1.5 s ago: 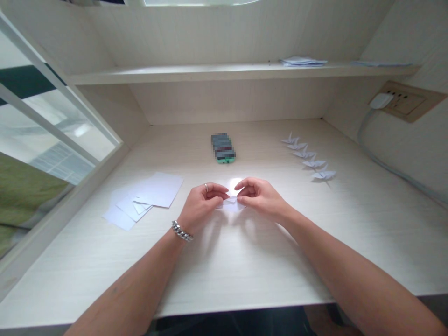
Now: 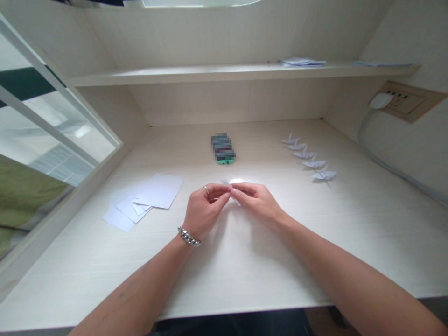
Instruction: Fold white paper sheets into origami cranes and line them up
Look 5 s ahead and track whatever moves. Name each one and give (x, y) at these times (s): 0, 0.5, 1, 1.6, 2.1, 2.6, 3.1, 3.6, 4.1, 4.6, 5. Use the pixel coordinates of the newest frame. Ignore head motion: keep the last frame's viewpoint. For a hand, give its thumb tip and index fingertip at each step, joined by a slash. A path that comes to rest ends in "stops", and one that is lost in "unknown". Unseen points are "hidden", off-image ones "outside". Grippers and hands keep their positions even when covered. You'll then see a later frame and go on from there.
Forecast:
partly folded white origami paper: (232, 191) (233, 199) (233, 202) stops
left hand: (233, 195)/(230, 191) (231, 197)/(227, 190) (234, 201)/(231, 198) (236, 200)/(232, 202) (235, 202)/(232, 200) (231, 203)/(231, 200) (234, 203)/(230, 199) (233, 200)/(228, 194) stops
right hand: (230, 194)/(224, 192) (236, 196)/(233, 198) (234, 200)/(232, 200) (234, 204)/(231, 203) (235, 202)/(232, 201) (235, 203)/(231, 199) (233, 202)/(232, 202) (234, 200)/(230, 199) (233, 200)/(232, 194) (233, 198)/(231, 201) (234, 197)/(233, 202)

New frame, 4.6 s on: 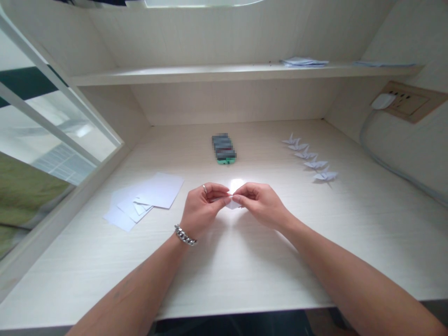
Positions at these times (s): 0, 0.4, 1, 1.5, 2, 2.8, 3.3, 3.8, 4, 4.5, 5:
partly folded white origami paper: (233, 203) (234, 203) (231, 201) (232, 203) (232, 206) (230, 199) (235, 208) (234, 208) (236, 203) (234, 208) (232, 192)
left hand: (233, 199)/(228, 193) (234, 198)/(229, 192) (231, 196)/(225, 192) (232, 198)/(227, 193) (232, 198)/(225, 196) (228, 193)/(216, 189) (236, 206)/(234, 202) (230, 206)/(228, 198) (224, 200)/(222, 192) (234, 202)/(232, 205) (232, 193)/(226, 194)
right hand: (234, 197)/(232, 201) (235, 197)/(234, 202) (234, 197)/(232, 200) (234, 199)/(234, 206) (234, 199)/(234, 206) (243, 195)/(240, 200) (237, 204)/(237, 209) (240, 204)/(239, 208) (243, 198)/(242, 203) (235, 205)/(236, 210) (235, 196)/(233, 202)

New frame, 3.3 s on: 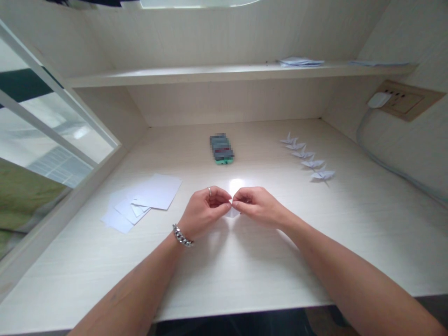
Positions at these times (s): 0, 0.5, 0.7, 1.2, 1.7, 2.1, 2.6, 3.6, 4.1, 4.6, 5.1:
partly folded white origami paper: (232, 208) (232, 208) (234, 202) (232, 208) (229, 192) (231, 191) (226, 195) (230, 197) (230, 200) stops
left hand: (233, 205)/(232, 202) (227, 206)/(226, 198) (221, 200)/(219, 192) (232, 202)/(230, 205) (230, 193)/(224, 194) (234, 198)/(228, 193) (231, 198)/(229, 192) (232, 199)/(228, 196) stops
right hand: (235, 204)/(235, 209) (238, 204)/(237, 208) (241, 198)/(240, 203) (233, 204)/(234, 210) (232, 196)/(231, 202) (232, 195)/(232, 201) (234, 194)/(230, 193) (231, 199)/(229, 197) (234, 200)/(230, 197) (232, 201)/(230, 196) (230, 198)/(231, 198)

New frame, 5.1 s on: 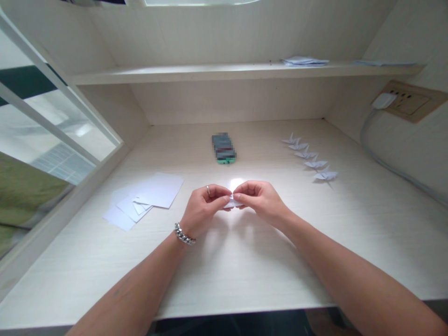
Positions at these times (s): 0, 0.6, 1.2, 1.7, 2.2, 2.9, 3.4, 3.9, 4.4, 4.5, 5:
left hand: (234, 198)/(232, 196) (234, 197)/(232, 195) (231, 197)/(228, 191) (228, 198)/(227, 191) (235, 201)/(232, 198) (224, 203)/(230, 197) (234, 199)/(232, 195) stops
right hand: (233, 198)/(233, 197) (233, 196)/(235, 195) (234, 198)/(235, 195) (236, 197)/(236, 195) (234, 201)/(233, 199) (237, 200)/(237, 199) (236, 198)/(236, 196) (235, 202)/(235, 199) (239, 204)/(234, 202) stops

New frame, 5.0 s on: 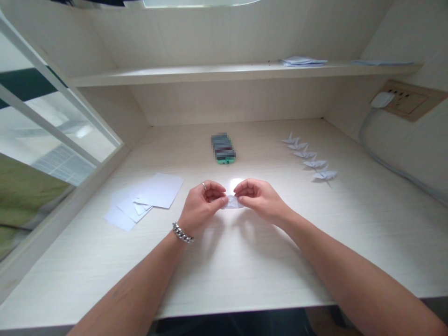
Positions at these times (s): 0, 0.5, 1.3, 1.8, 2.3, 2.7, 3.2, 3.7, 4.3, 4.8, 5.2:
partly folded white origami paper: (233, 202) (232, 204) (234, 200) (236, 199) (233, 201) (233, 200) (232, 190) (236, 193) (233, 199) stops
left hand: (232, 200)/(224, 193) (233, 203)/(230, 195) (229, 199)/(228, 194) (234, 199)/(230, 193) (232, 201)/(229, 193) (228, 202)/(230, 193) (230, 194)/(225, 188) (228, 194)/(228, 182) (235, 198)/(235, 198) (234, 199)/(232, 196) (233, 201)/(230, 198)
right hand: (238, 201)/(234, 194) (235, 202)/(233, 196) (242, 197)/(236, 190) (236, 205)/(232, 191) (239, 197)/(236, 190) (239, 195)/(236, 190) (236, 189)/(238, 179) (237, 192)/(239, 180) (232, 195)/(234, 196) (233, 198)/(232, 199) (233, 201)/(231, 199)

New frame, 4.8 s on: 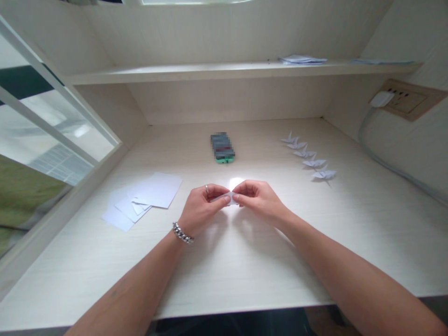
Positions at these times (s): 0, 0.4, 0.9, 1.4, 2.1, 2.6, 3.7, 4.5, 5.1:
left hand: (234, 199)/(231, 196) (232, 201)/(230, 198) (233, 201)/(230, 200) (231, 200)/(229, 191) (233, 199)/(226, 193) (230, 198)/(226, 192) (232, 196)/(224, 192) (229, 196)/(227, 187) (230, 197)/(230, 199)

